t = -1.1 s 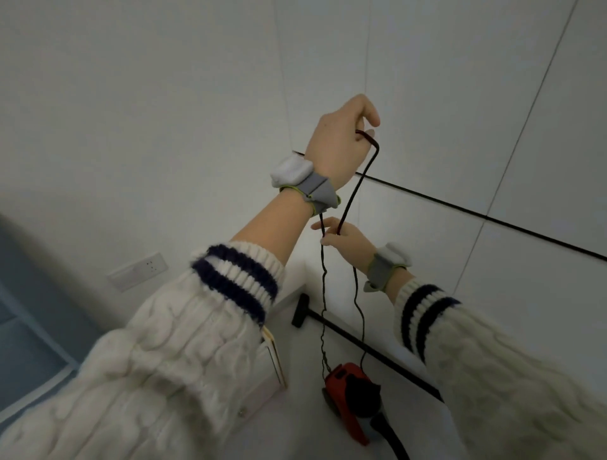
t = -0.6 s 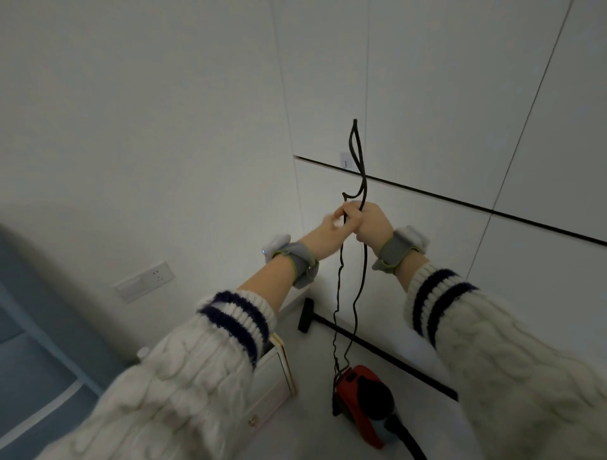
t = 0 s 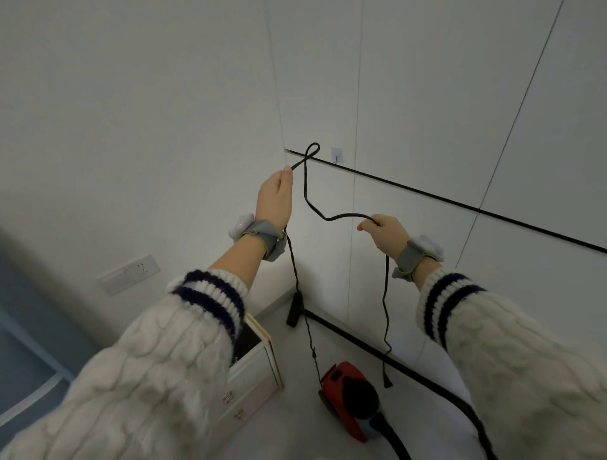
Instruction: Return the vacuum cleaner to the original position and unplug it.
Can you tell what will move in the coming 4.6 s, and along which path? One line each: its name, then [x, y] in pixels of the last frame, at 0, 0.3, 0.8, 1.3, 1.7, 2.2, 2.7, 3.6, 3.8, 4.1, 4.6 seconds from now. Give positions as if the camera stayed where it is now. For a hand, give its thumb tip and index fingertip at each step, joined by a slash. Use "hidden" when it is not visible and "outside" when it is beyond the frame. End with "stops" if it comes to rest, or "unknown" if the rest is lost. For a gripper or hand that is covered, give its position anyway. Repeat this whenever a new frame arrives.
black power cord: [321, 214] [320, 215] [322, 231] [363, 246] [393, 325] [343, 339] [368, 352] [341, 383] [338, 394] [342, 411] [344, 400]
left hand: [287, 167]/[286, 188] [306, 163]/[308, 183] [312, 177]/[313, 188] [344, 279]/[343, 300] [342, 338]/[336, 349] [346, 311]/[351, 318] [348, 372]/[340, 374] [339, 360]/[340, 368] [348, 365]/[341, 381] [350, 393]/[338, 408] [344, 400]/[343, 405]
right hand: [364, 222]/[358, 229] [341, 237]/[333, 233] [320, 239]/[313, 257] [352, 243]/[341, 252] [398, 298]/[408, 303] [343, 333]/[329, 341] [376, 341]/[372, 340] [330, 377]/[332, 372] [336, 381]/[332, 384] [343, 394]/[338, 391] [349, 385]/[344, 386]

